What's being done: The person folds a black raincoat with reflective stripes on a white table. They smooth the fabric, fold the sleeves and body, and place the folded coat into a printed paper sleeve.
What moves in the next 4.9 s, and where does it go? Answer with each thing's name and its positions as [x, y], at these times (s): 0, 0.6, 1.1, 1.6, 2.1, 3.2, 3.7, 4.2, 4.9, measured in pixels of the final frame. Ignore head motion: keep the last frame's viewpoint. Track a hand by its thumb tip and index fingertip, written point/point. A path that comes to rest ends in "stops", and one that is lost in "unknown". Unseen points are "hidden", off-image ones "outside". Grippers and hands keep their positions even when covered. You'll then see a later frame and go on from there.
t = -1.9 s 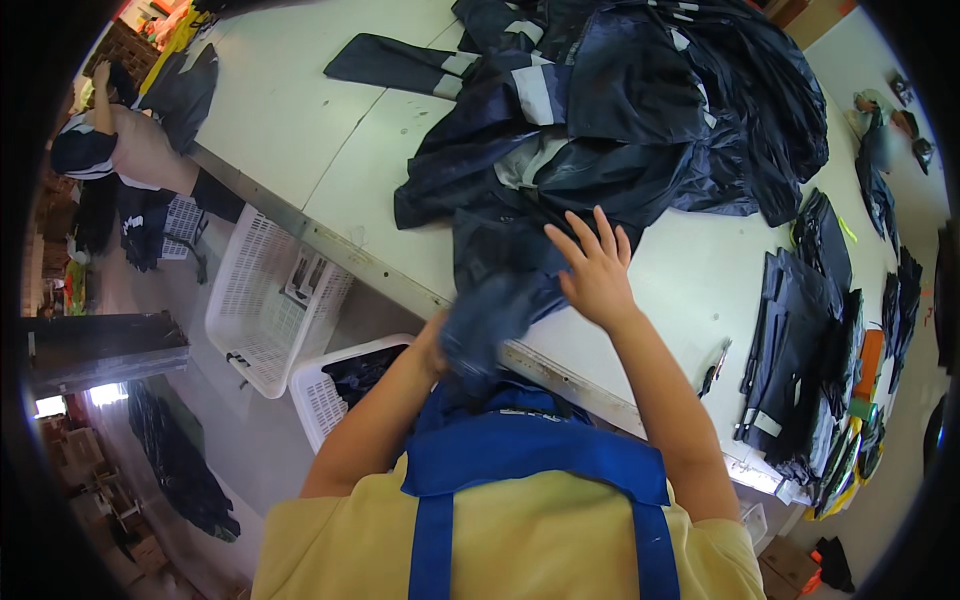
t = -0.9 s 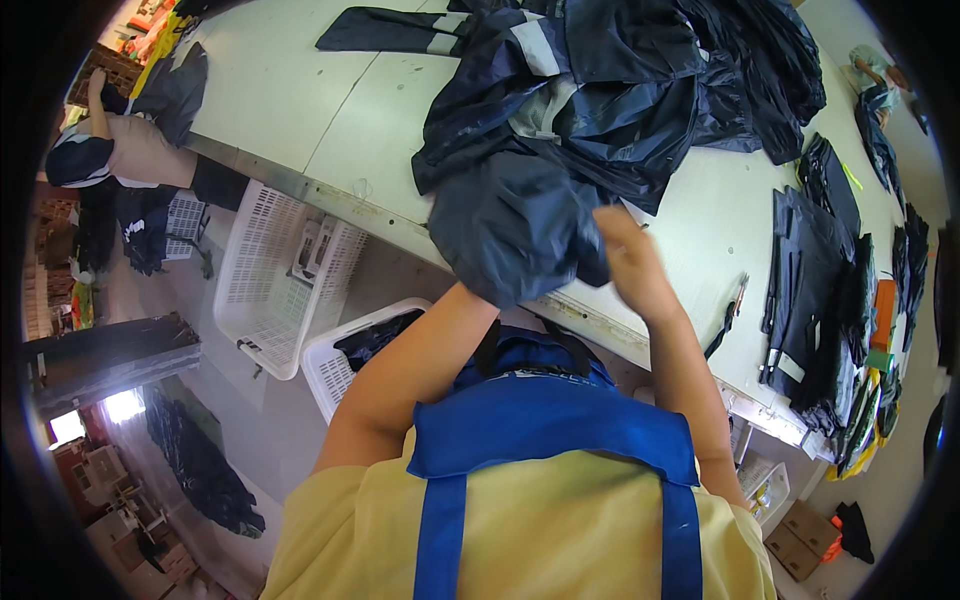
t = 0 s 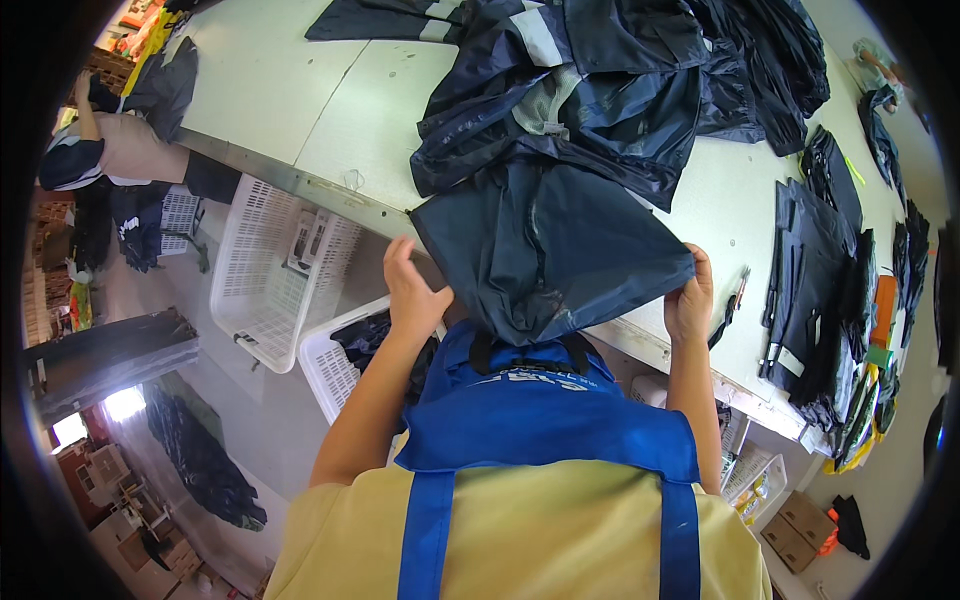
black raincoat with reflective stripes: [562, 127] [580, 142] [576, 147] [583, 145] [586, 142] [578, 140] [571, 137] [574, 140] [571, 127]
left hand: [448, 279]/[425, 246] [460, 251]/[452, 254] [452, 263]/[446, 252] [597, 289]/[599, 245] [564, 237]/[571, 199] [579, 298]/[586, 279] [562, 257]/[558, 248] [568, 255]/[566, 249] [560, 234]/[547, 223]
right hand: [682, 255]/[680, 244] [581, 300]/[577, 279] [535, 317]/[545, 254] [599, 305]/[604, 285] [612, 270]/[590, 234] [593, 265]/[615, 252] [594, 276]/[593, 254] [588, 251]/[585, 234] [596, 236]/[603, 221]

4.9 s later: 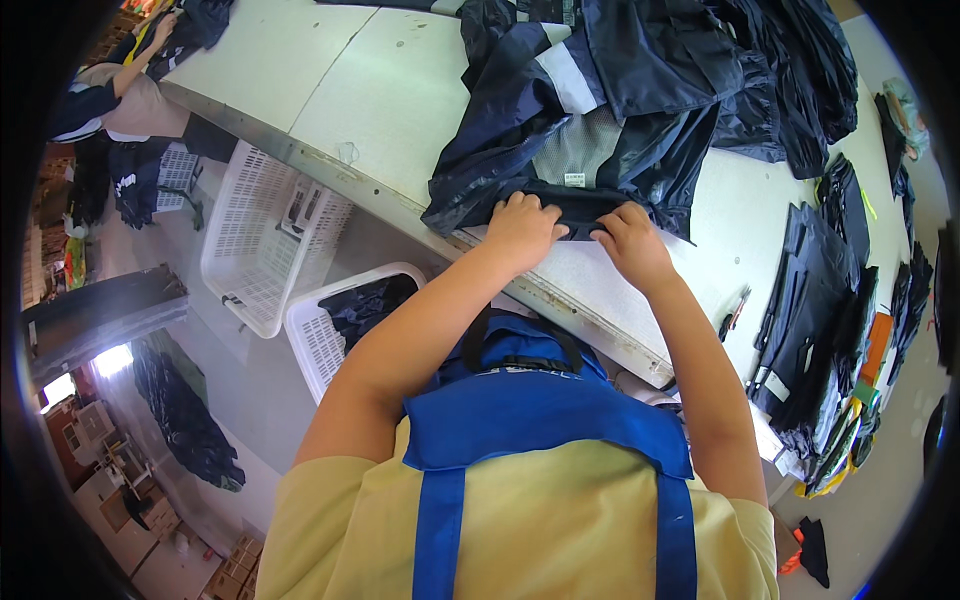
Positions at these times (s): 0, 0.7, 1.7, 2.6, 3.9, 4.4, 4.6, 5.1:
black raincoat with reflective stripes: [585, 120] [596, 107] [585, 134] [577, 133] [606, 150] [616, 175] [606, 178] [599, 191]
thread snips with black strap: [738, 307] [738, 307] [738, 307] [738, 307] [746, 310] [608, 294] [582, 332] [588, 334]
left hand: [560, 231]/[548, 217] [528, 214]/[540, 188] [602, 246]/[601, 239] [595, 260]/[593, 253] [464, 240]/[457, 230] [515, 319]/[522, 300] [526, 301]/[517, 281] [532, 315]/[532, 320]
right hand: [598, 238]/[606, 223] [627, 227]/[618, 205] [633, 249]/[629, 233] [622, 250]/[617, 247] [734, 319]/[742, 314] [596, 293]/[585, 287] [586, 322]/[574, 314] [599, 339]/[608, 304]

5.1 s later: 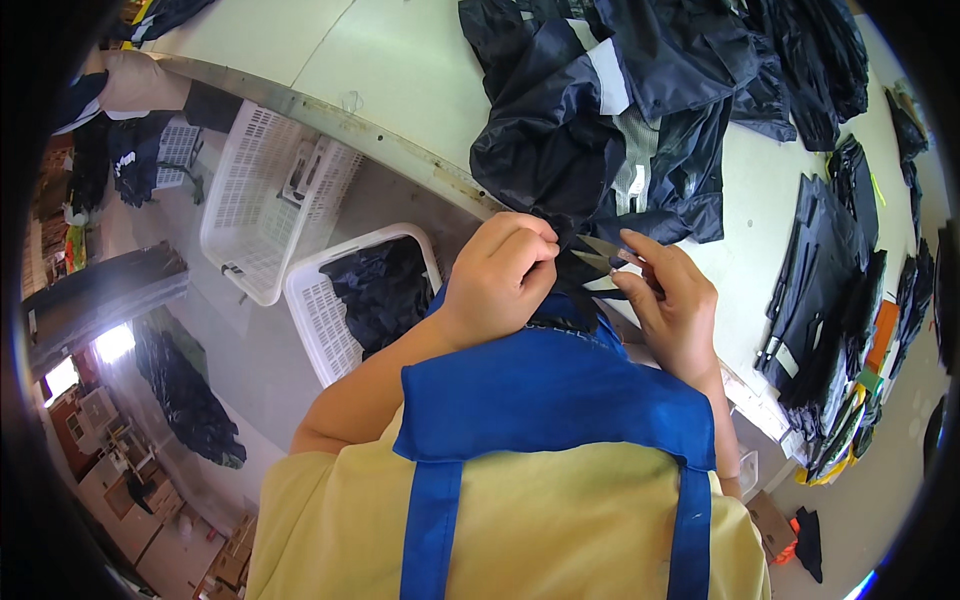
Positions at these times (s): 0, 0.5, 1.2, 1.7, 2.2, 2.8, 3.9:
black raincoat with reflective stripes: [615, 120] [615, 124] [632, 106] [622, 110] [627, 96] [654, 87] [646, 112]
thread snips with black strap: [610, 259] [614, 262] [703, 298] [721, 175] [797, 162] [782, 177] [772, 231]
left hand: [545, 251]/[545, 253] [549, 258]/[550, 260] [571, 139]/[557, 97] [600, 242]/[618, 220] [682, 101]/[686, 89] [656, 111]/[698, 80] [650, 205]/[661, 169]
right hand: [617, 277]/[626, 240] [610, 278]/[622, 245] [693, 310]/[709, 311] [719, 164]/[701, 159] [777, 164]/[751, 151] [743, 183]/[725, 148] [695, 218]/[686, 190]

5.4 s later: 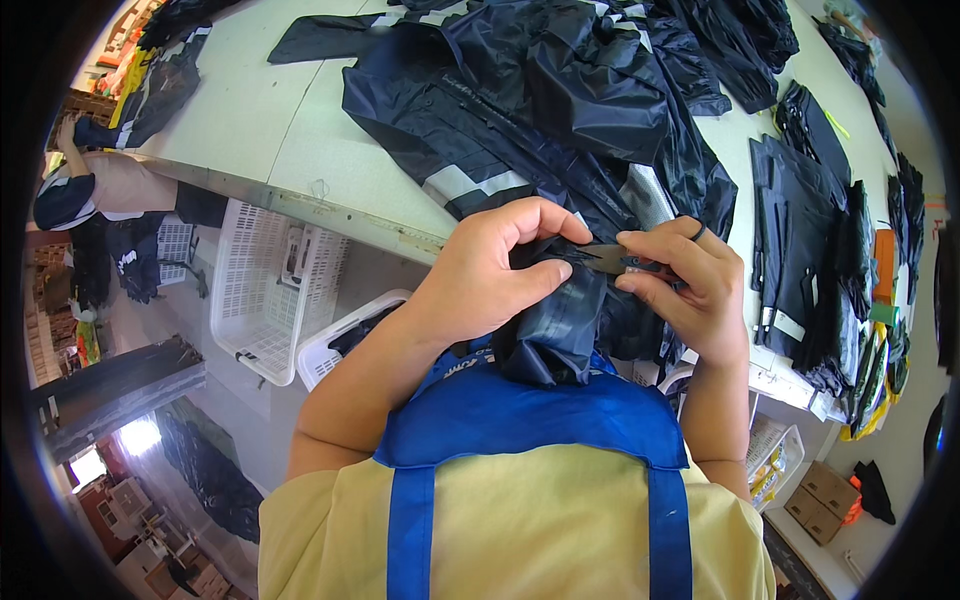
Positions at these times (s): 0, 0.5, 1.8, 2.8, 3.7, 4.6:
black raincoat with reflective stripes: [547, 150] [545, 146] [548, 150] [544, 137] [547, 149] [561, 124]
thread snips with black strap: [615, 259] [638, 238] [618, 242] [615, 268] [625, 281] [638, 268]
left hand: [564, 270]/[578, 238] [562, 266]/[578, 233] [568, 267]/[572, 254] [571, 261]/[571, 236] [544, 266]/[561, 252] [558, 334]/[552, 254]
right hand: [624, 281]/[632, 244] [639, 263]/[649, 224] [612, 262]/[597, 229] [614, 282]/[617, 258] [622, 303]/[636, 264] [610, 260]/[622, 267]

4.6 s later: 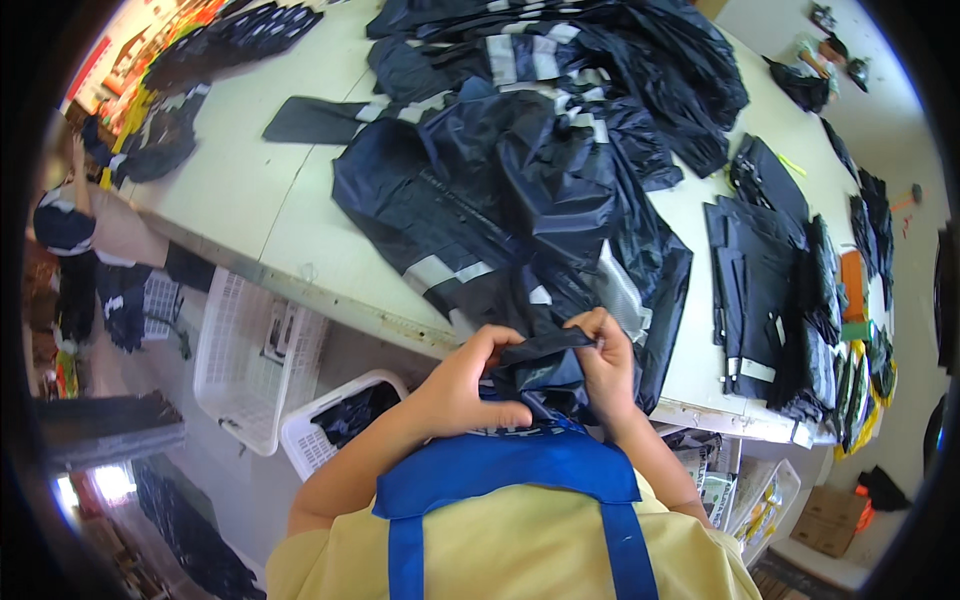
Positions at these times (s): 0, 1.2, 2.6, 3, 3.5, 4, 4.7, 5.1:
black raincoat with reflective stripes: [518, 225] [500, 239] [489, 234] [483, 231] [472, 241] [470, 270] [464, 265] [460, 266]
thread snips with black strap: [591, 343] hidden [526, 287] [524, 273] [611, 247] [550, 380] [450, 339] [448, 355]
left hand: [524, 405]/[514, 338] [515, 344]/[529, 330] [423, 257]/[432, 245] [432, 289]/[443, 277] [343, 268]/[326, 233] [393, 318]/[373, 284] [434, 376]/[435, 348] [406, 327]/[415, 339]
right hand: [565, 339]/[576, 344] [686, 227]/[682, 225] [507, 298]/[505, 264] [508, 285]/[507, 269] [590, 264]/[590, 261] [550, 392]/[522, 382] [440, 355]/[438, 327] [440, 368]/[437, 333]

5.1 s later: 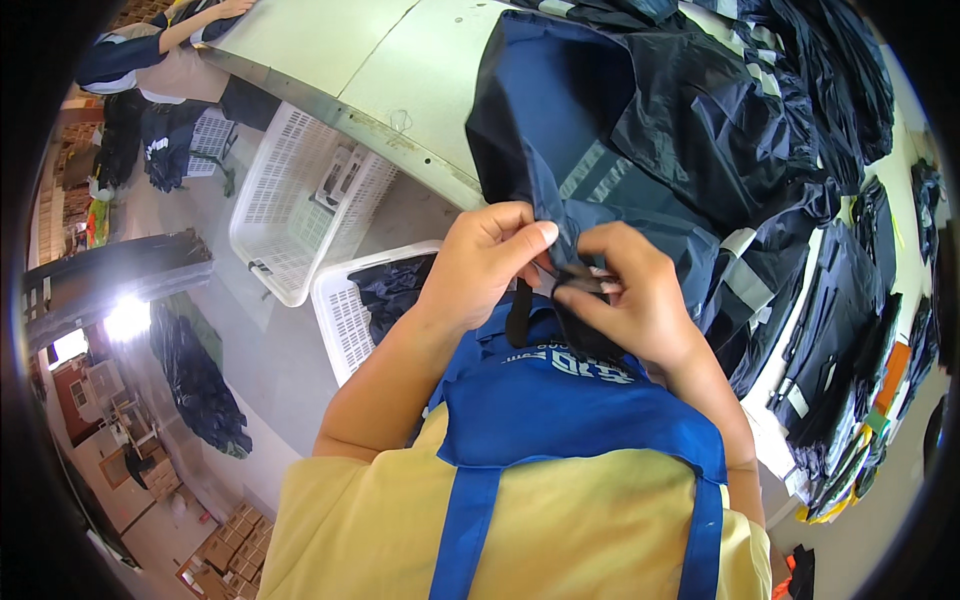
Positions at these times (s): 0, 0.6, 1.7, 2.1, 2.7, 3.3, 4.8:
black raincoat with reflective stripes: [645, 180] [663, 180] [677, 188] [657, 174] [646, 172] [691, 171] [674, 172]
thread snips with black strap: [588, 279] [664, 271] [643, 261] [695, 241] [682, 234] [783, 200] [790, 257]
left hand: [550, 227]/[554, 245] [565, 219]/[580, 234] [581, 238]/[592, 254] [480, 206]/[487, 210] [629, 159]/[644, 147] [689, 133]/[717, 130] outside
right hand: [572, 292]/[585, 248] [650, 281]/[657, 266] [638, 278]/[646, 265] [671, 242]/[683, 234] [679, 235]/[678, 218] [760, 192]/[756, 184] [784, 247]/[791, 243]

